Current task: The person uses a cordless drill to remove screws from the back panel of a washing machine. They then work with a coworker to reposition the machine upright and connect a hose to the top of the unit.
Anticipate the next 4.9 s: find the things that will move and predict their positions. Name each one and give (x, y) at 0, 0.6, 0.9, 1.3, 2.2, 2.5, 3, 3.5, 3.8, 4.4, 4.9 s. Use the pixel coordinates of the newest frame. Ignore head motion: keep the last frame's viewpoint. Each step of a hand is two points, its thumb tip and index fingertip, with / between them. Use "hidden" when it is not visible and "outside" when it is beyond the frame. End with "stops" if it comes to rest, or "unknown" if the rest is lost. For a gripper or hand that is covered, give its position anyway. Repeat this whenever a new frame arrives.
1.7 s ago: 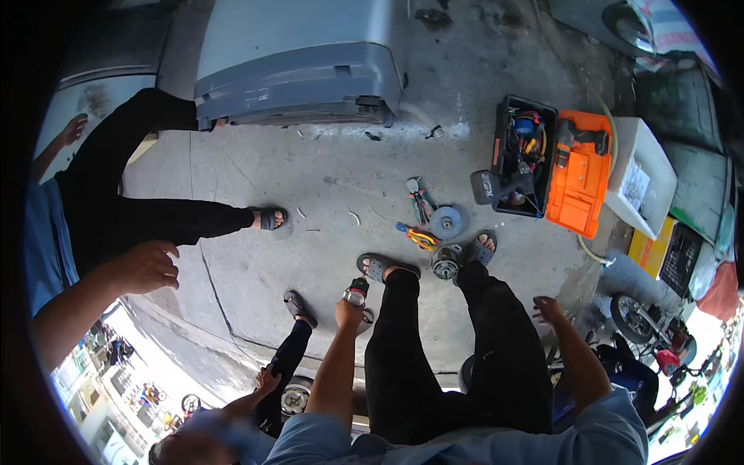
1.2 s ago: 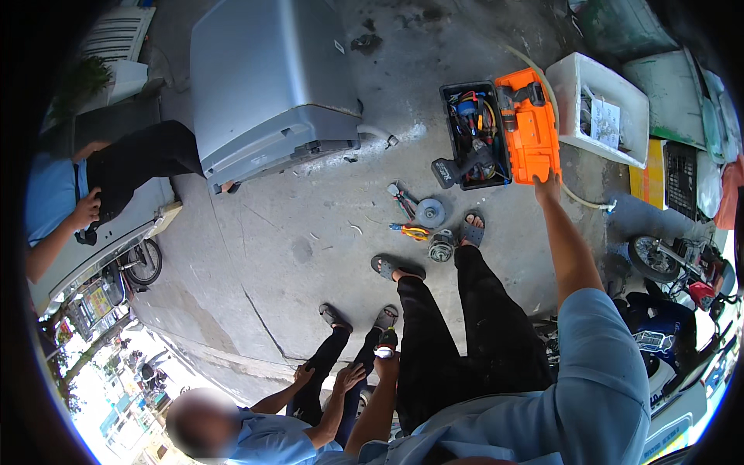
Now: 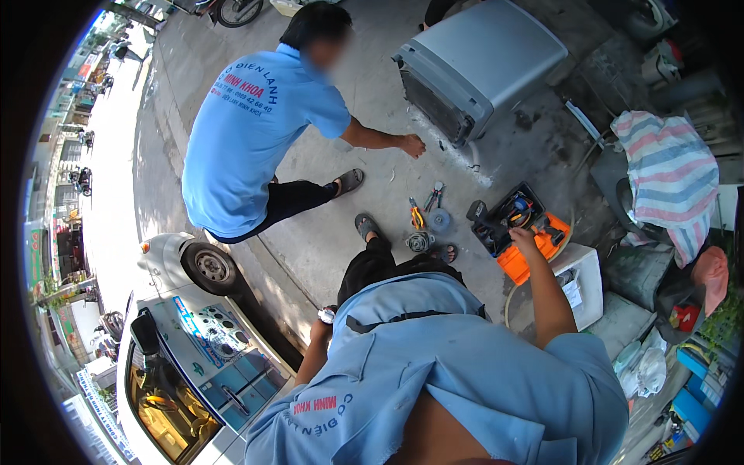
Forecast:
blue and red cordless drill: (328, 315) (310, 299) (290, 280) (289, 255) (293, 170) (289, 167) (302, 145) (306, 162) (299, 142) (287, 111) (314, 99)
small screw: hidden hidden hidden hidden outside outside hidden hidden hidden (337, 80) (352, 68)
left hand: (335, 321)/(327, 321) (316, 309)/(315, 303) (298, 288)/(298, 279) (293, 268)/(291, 264) (296, 183)/(294, 182) (288, 176)/(284, 175) (296, 159)/(297, 153) (304, 169)/(308, 162) (295, 157)/(300, 151) (292, 123)/(295, 115) (321, 104)/(320, 100)
right hand: (509, 230)/(508, 230) (480, 259)/(481, 264) (445, 254)/(449, 252) (435, 260)/(437, 262) outside outside (422, 104)/(421, 106) (413, 217)/(412, 218) (417, 214)/(417, 215) (344, 77)/(339, 77) (358, 64)/(353, 65)

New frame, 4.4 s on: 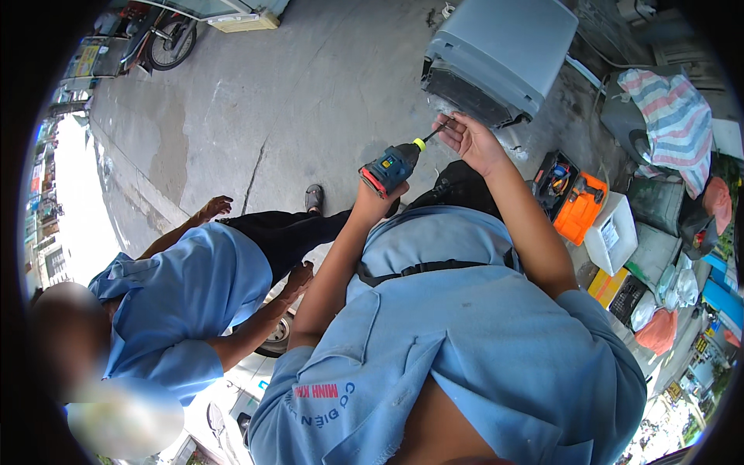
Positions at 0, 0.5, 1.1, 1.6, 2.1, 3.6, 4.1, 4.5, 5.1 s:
blue and red cordless drill: (389, 170) (396, 140) (406, 114) (418, 106) (419, 108) (429, 108) (428, 107) (404, 165) (482, 210)
small screw: (449, 121) (427, 87) (427, 85) (439, 79) (439, 77) (435, 73) hidden hidden hidden
left hand: (407, 187)/(404, 175) (412, 144)/(406, 138) (417, 115)/(415, 110) (427, 106)/(426, 102) (430, 108)/(429, 103) (436, 104)/(436, 102) (434, 102)/(436, 100) (414, 172)/(415, 168) (471, 231)/(474, 226)
right hand: (458, 117)/(451, 116) (432, 82)/(426, 84) (430, 82)/(426, 84) (441, 78)/(437, 79) (441, 77)/(437, 78) (472, 137)/(476, 134) (473, 137)/(478, 135) (469, 157)/(472, 147) (477, 216)/(481, 189)

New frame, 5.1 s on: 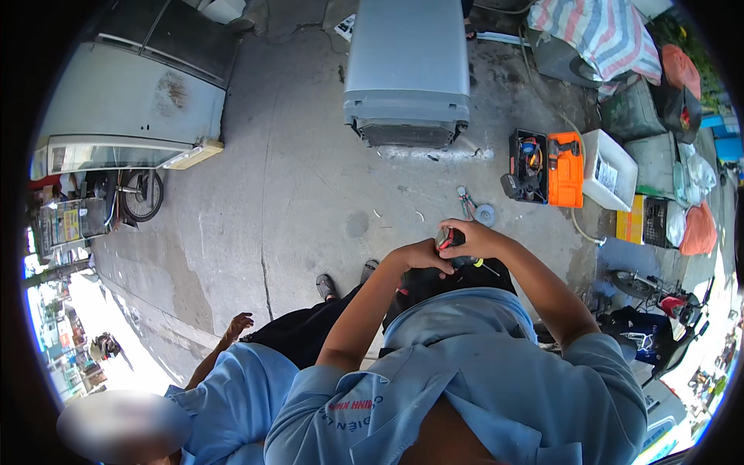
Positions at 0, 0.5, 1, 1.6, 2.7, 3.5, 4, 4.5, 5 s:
blue and red cordless drill: (451, 244) (548, 243) (550, 209) (537, 200) (544, 189) stops
grey top-loading washing machine: (407, 70) (407, 70) (407, 70) (407, 70) (407, 70) (400, 143) (383, 155) (387, 159) (387, 180)
teal and red pliers: (465, 202) (465, 202) (465, 202) (465, 202) (465, 202) (465, 202) (465, 197) (491, 199) (491, 201)
grey round metal disc: (484, 215) (484, 215) (484, 215) (484, 215) (484, 215) (484, 215) (484, 215) (511, 208) (510, 209)
yellow-handled cutters: hidden (465, 229) (465, 229) (465, 229) (465, 229) (465, 229) (465, 229) (465, 229) (477, 217)
left hand: (448, 271)/(451, 263) (449, 237)/(445, 230) (475, 328)/(466, 327) (509, 329)/(501, 331) (414, 287)/(410, 289) (409, 150)/(391, 144) (412, 152)/(393, 140) (409, 169)/(386, 159) (402, 204)/(376, 199)
right hand: (444, 257)/(440, 227) (567, 235)/(563, 236) (559, 200)/(562, 205) (541, 210)/(544, 209) (518, 236)/(517, 236) (483, 273)/(485, 276) (461, 221)/(459, 215) (490, 224)/(487, 215) (477, 230)/(475, 223)

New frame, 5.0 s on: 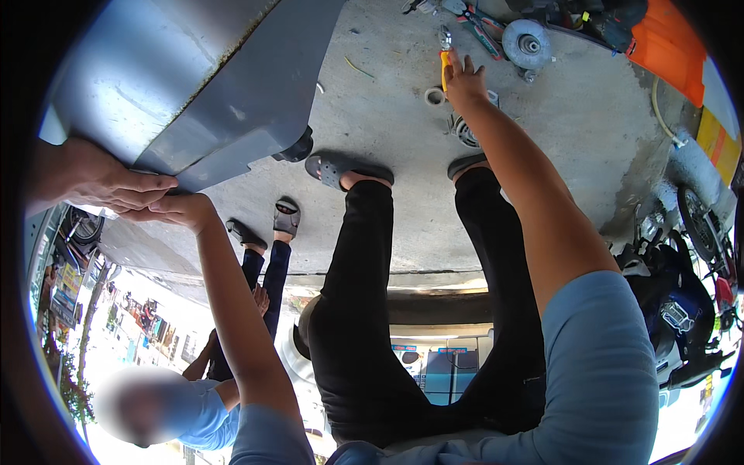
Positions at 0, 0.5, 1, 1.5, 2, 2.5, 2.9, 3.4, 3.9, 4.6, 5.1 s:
grey top-loading washing machine: (192, 81) (121, 145) stops
small roll of tape: (435, 96) (435, 96) (429, 89) (485, 201) (610, 255) (577, 310) (531, 359) (551, 366) (636, 299) (646, 292) (667, 270)
left hand: (148, 202)/(122, 213) (258, 207)/(221, 215) (423, 274)/(413, 248) (443, 299)/(431, 277) (419, 380)/(412, 360) (363, 378)/(365, 359) (320, 356)/(317, 344) (334, 354)/(329, 338) (393, 369)/(381, 349) (414, 349)/(408, 334) (433, 356)/(419, 339)
right hand: (453, 87)/(447, 70) (458, 106)/(458, 85) (423, 118)/(425, 109) (485, 199)/(491, 188) (612, 248)/(612, 239) (572, 307)/(590, 286) (531, 360)/(538, 337) (548, 359)/(548, 350) (635, 292)/(642, 286) (648, 287)/(655, 276) (668, 264)/(675, 252)

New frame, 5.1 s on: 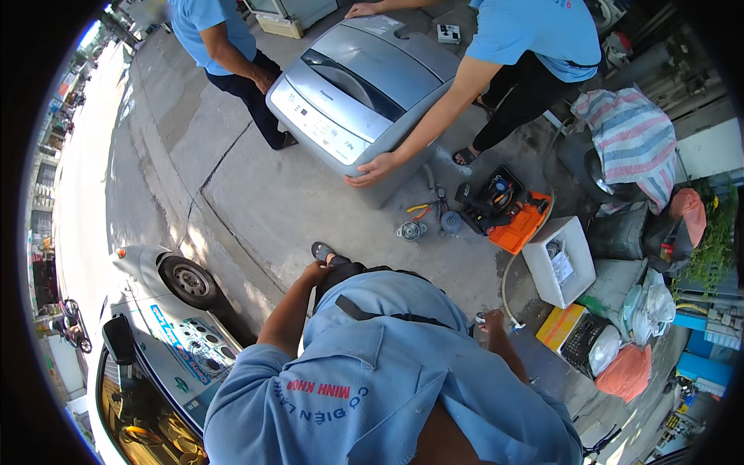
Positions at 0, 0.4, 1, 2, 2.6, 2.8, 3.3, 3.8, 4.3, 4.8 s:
small roll of tape: (480, 319) (464, 281) (430, 274) (449, 176) (368, 259) (343, 245) (333, 242) (393, 222) hidden hidden
left hand: (334, 268)/(325, 265) (326, 268)/(318, 267) (282, 249)/(281, 251) (272, 186)/(266, 192) (281, 124)/(279, 126) (290, 107)/(289, 105) (315, 93)/(315, 101) (252, 188)/(248, 195) (238, 191)/(235, 198) (284, 151)/(283, 152)
right hand: (480, 314)/(486, 311) (465, 276)/(470, 273) (430, 264)/(438, 265) (444, 183)/(450, 179) (368, 253)/(372, 258) (341, 245)/(348, 251) (332, 241)/(338, 247) (396, 223)/(397, 226) (457, 191)/(458, 197) (305, 304)/(309, 308)

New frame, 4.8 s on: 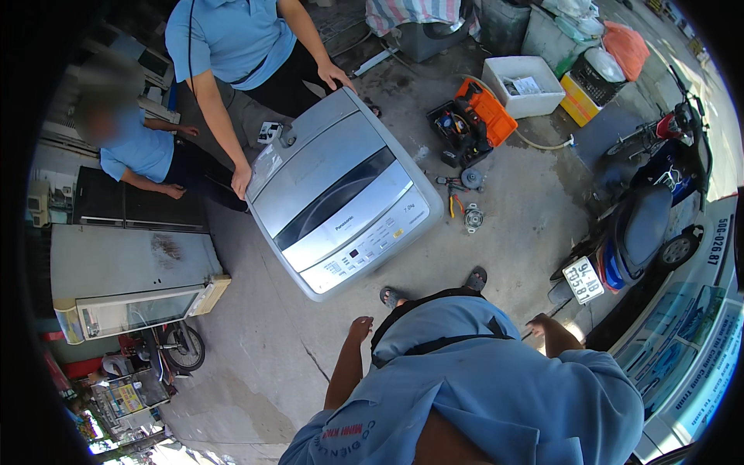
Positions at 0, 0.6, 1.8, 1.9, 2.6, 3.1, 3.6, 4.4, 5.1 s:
left hand: (372, 317)/(371, 318) (328, 303)/(329, 306) (297, 389)/(307, 383) (299, 388)/(312, 380) (275, 396)/(284, 391) (271, 377)/(278, 373) (279, 344)/(286, 347) (341, 293)/(358, 286) (442, 315)/(445, 305)
right hand: (526, 333)/(529, 330) (425, 282)/(429, 274) (437, 354)/(431, 336) (454, 348)/(444, 332) (442, 377)/(431, 346) (437, 379)/(426, 332) (396, 342)/(387, 334) (397, 342)/(400, 344) (452, 325)/(446, 324)

